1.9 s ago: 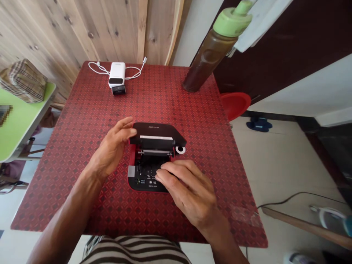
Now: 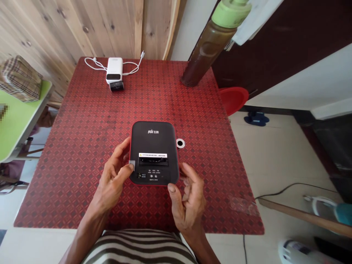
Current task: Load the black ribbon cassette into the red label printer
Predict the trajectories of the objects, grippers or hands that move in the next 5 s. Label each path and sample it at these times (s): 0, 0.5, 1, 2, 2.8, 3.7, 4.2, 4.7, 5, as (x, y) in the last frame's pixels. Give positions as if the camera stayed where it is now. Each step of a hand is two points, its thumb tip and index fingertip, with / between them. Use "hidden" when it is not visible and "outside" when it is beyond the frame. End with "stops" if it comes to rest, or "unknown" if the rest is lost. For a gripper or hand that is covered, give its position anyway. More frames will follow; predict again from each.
black ribbon roll with white core: hidden (151, 150) (150, 146) hidden (181, 170) stops
black ribbon roll with white core: (180, 144) (180, 144) (180, 144) (180, 144) (180, 144) (256, 173) (151, 147) stops
left hand: (135, 159)/(132, 138) (135, 160)/(133, 138) (127, 154)/(133, 139) (128, 154)/(131, 140) stops
right hand: (169, 184)/(182, 165) (173, 181)/(182, 162) (151, 143)/(145, 145) unknown

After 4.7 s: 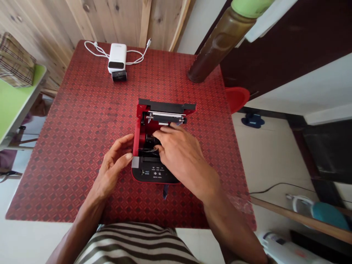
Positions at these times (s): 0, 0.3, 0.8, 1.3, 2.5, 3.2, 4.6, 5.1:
black ribbon roll with white core: (155, 142) (154, 142) (157, 142) (158, 150) hidden hidden (152, 140) (153, 137)
left hand: (132, 152)/(135, 137) (132, 151)/(135, 137) (127, 122)/(131, 117) (146, 118)/(142, 103) (147, 149)/(139, 125) (139, 157)/(138, 136) (133, 156)/(136, 138) (133, 156)/(135, 138)
right hand: (160, 140)/(154, 146) (159, 137)/(154, 144) (161, 160)/(155, 164) (170, 172)/(159, 165) (174, 163)/(167, 152) (174, 173)/(186, 152) (155, 139)/(147, 140) (157, 138)/(149, 137)

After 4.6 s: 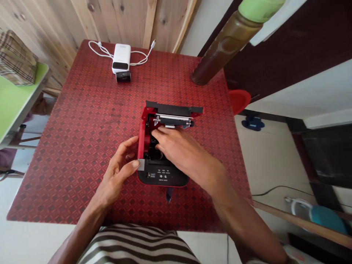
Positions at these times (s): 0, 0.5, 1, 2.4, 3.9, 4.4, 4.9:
black ribbon roll with white core: (191, 171) (191, 171) (191, 171) (191, 171) (191, 170) (264, 188) (160, 150)
black ribbon roll with white core: (156, 142) (158, 140) (177, 147) (242, 152) (187, 133) stops
left hand: (137, 158)/(140, 140) (137, 158)/(139, 140) (129, 156)/(134, 139) (164, 167)/(160, 157) unknown
right hand: (159, 141)/(151, 142) (161, 140)/(153, 139) (175, 149)/(173, 143) (224, 150)/(230, 143) (182, 173)/(178, 162) (222, 186)/(223, 170) (166, 151)/(157, 148)

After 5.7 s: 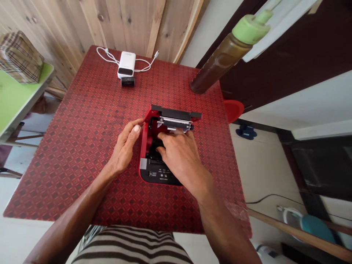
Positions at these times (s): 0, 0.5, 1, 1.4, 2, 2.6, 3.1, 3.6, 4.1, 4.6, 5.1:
black ribbon roll with white core: (159, 147) (162, 146) (164, 146) hidden hidden hidden hidden (161, 148) (161, 148) (158, 145) (167, 149)
left hand: (139, 125)/(146, 122) (132, 123)/(142, 120) (145, 82)/(154, 104) (156, 132)/(146, 110) (155, 148)/(145, 128) (146, 151)/(144, 136) (144, 160)/(143, 140) (145, 161)/(142, 140) (142, 162)/(141, 141) (152, 183)/(142, 142) (156, 184)/(142, 141)
right hand: (160, 145)/(156, 144) (169, 161)/(156, 161) (179, 167)/(167, 166) (183, 175)/(170, 168) (176, 172)/(180, 156) (178, 182)/(198, 158) (177, 185)/(190, 162) (168, 188)/(190, 163) (188, 178)/(195, 156) (158, 141)/(150, 145) (169, 149)/(161, 149)

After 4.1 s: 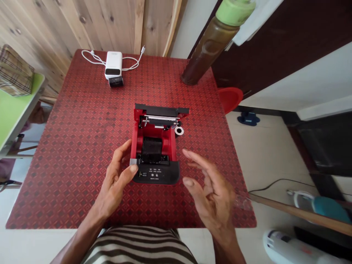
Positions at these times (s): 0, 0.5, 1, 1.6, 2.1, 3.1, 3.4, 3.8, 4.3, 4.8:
black ribbon roll with white core: (152, 146) (152, 143) (157, 147) (203, 166) (186, 160) (182, 162) (182, 162) (182, 162) hidden hidden
black ribbon roll with white core: (178, 132) (178, 132) (178, 132) (178, 132) (178, 132) (178, 132) (194, 128) (226, 161) (171, 164) (155, 147)
left hand: (133, 162)/(132, 141) (145, 182)/(131, 143) (149, 183)/(132, 142) (148, 179)/(131, 140) (149, 179)/(133, 140) (147, 180)/(131, 140) (148, 180)/(132, 140) (148, 179)/(132, 141) (149, 181)/(133, 141) (151, 182)/(134, 141)
right hand: (181, 174)/(185, 151) (151, 139)/(144, 144) (158, 147)/(150, 147) (198, 170)/(202, 159) (184, 164)/(183, 156) (177, 139)/(182, 125) (184, 133)/(188, 128) (227, 177)/(199, 149) (171, 183)/(166, 160) (158, 152)/(152, 144)

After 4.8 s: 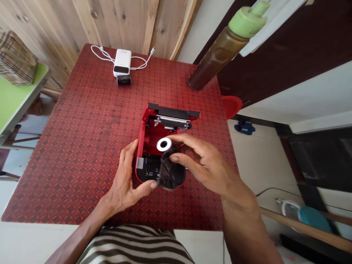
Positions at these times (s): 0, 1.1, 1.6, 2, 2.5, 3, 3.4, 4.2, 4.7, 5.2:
black ribbon roll with white core: (167, 147) (156, 143) (155, 144) (157, 146) (158, 146) (160, 147) hidden hidden hidden hidden
left hand: (155, 182)/(141, 140) (156, 183)/(140, 140) (156, 182)/(140, 140) (155, 182)/(140, 140) (154, 183)/(140, 141) (143, 86)/(142, 98) (149, 137)/(145, 119) (147, 145)/(142, 127) (140, 158)/(139, 139) (142, 156)/(139, 138)
right hand: (167, 153)/(160, 144) (161, 142)/(154, 144) (160, 142)/(154, 144) (163, 151)/(151, 151) (163, 150)/(161, 163) (176, 163)/(168, 163) (179, 170)/(167, 167) (183, 171)/(181, 154) (185, 184)/(194, 167) (180, 183)/(192, 167)

